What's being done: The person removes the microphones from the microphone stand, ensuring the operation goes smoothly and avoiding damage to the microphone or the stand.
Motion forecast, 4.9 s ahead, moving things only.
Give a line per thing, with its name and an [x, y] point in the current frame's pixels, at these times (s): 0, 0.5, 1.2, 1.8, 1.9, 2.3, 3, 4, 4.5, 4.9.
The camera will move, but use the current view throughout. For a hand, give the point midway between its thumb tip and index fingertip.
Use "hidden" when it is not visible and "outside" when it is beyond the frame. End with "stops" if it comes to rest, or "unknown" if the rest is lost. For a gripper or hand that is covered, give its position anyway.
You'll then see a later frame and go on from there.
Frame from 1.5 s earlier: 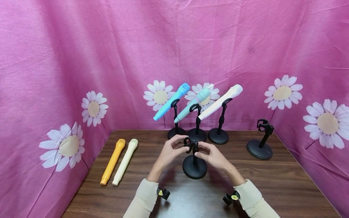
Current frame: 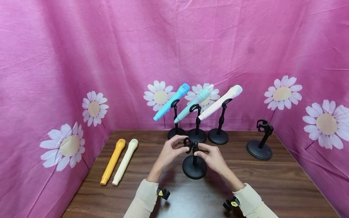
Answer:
black microphone stand: [195, 160] [195, 160] [198, 161] [205, 160] [207, 160] [216, 158] [236, 158] [261, 160] [272, 163] [274, 164]
left hand: [192, 144] [192, 143] [197, 143] [199, 141] [199, 141] [198, 141] [198, 133] [207, 115] [209, 113] [210, 113]
right hand: [198, 150] [196, 153] [200, 153] [207, 151] [210, 151] [220, 149] [242, 149] [273, 151] [281, 154] [285, 157]

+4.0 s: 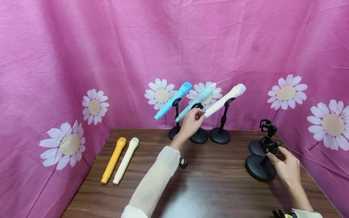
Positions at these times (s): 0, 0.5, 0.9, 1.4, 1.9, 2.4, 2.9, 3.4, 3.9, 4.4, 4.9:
black microphone stand: [264, 160] [275, 164] [278, 165] stops
black microphone stand: [223, 121] [223, 121] [223, 121] [223, 121] [223, 121] [223, 121] [223, 123] [223, 126] [223, 128] [220, 133] [214, 139]
pinkish-white microphone: [224, 101] [223, 101] [223, 101] [224, 101] [224, 101] [224, 102] [225, 103] [225, 105] [225, 107] [223, 110] [214, 114]
left hand: [209, 114] [211, 112] [212, 112] [213, 113] [216, 110] [218, 112] [218, 115] [217, 116] [217, 118] [214, 121] [203, 124]
right hand: [277, 152] [284, 155] [289, 158] [291, 158] [308, 156] [271, 155] [239, 130] [229, 121] [228, 125] [225, 129] [217, 135]

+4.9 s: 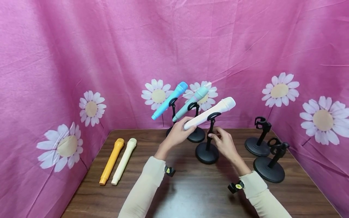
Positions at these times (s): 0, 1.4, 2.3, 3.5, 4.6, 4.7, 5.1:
black microphone stand: [210, 137] [193, 149] stops
pinkish-white microphone: [209, 113] [189, 124] [192, 123] [191, 123] [184, 130] stops
left hand: [199, 123] [178, 133] [192, 123] [195, 127] [190, 132] stops
right hand: [213, 134] [195, 145] stops

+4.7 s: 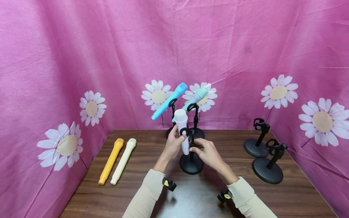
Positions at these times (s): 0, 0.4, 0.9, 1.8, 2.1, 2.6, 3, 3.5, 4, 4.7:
pinkish-white microphone: [183, 131] [184, 131] [184, 131] [183, 131] [183, 131] [183, 130] [183, 130] [183, 128] [183, 126] [183, 122]
left hand: [189, 132] [190, 132] [188, 124] [189, 119] [189, 119] [189, 119] [189, 119] [189, 115] [190, 113] [189, 108]

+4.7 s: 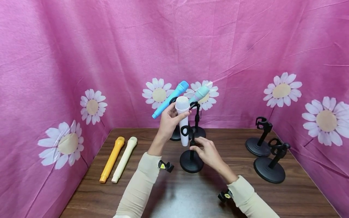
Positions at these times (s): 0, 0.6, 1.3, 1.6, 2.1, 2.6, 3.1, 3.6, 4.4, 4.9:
pinkish-white microphone: [184, 121] [184, 117] [183, 113] [183, 111] [182, 108] [175, 98] [167, 95] [158, 98] [146, 107] [142, 118]
left hand: [190, 107] [190, 102] [190, 98] [190, 95] [187, 91] [177, 79] [169, 73] [156, 78] [150, 88] [148, 102]

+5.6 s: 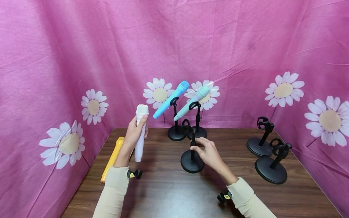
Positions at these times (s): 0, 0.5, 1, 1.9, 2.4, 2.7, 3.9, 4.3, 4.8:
pinkish-white microphone: [140, 134] [139, 141] [137, 148] [137, 156] [139, 158] stops
left hand: [149, 119] [149, 128] [146, 134] [145, 145] [146, 149] [146, 150] [146, 147] [153, 138] [177, 129]

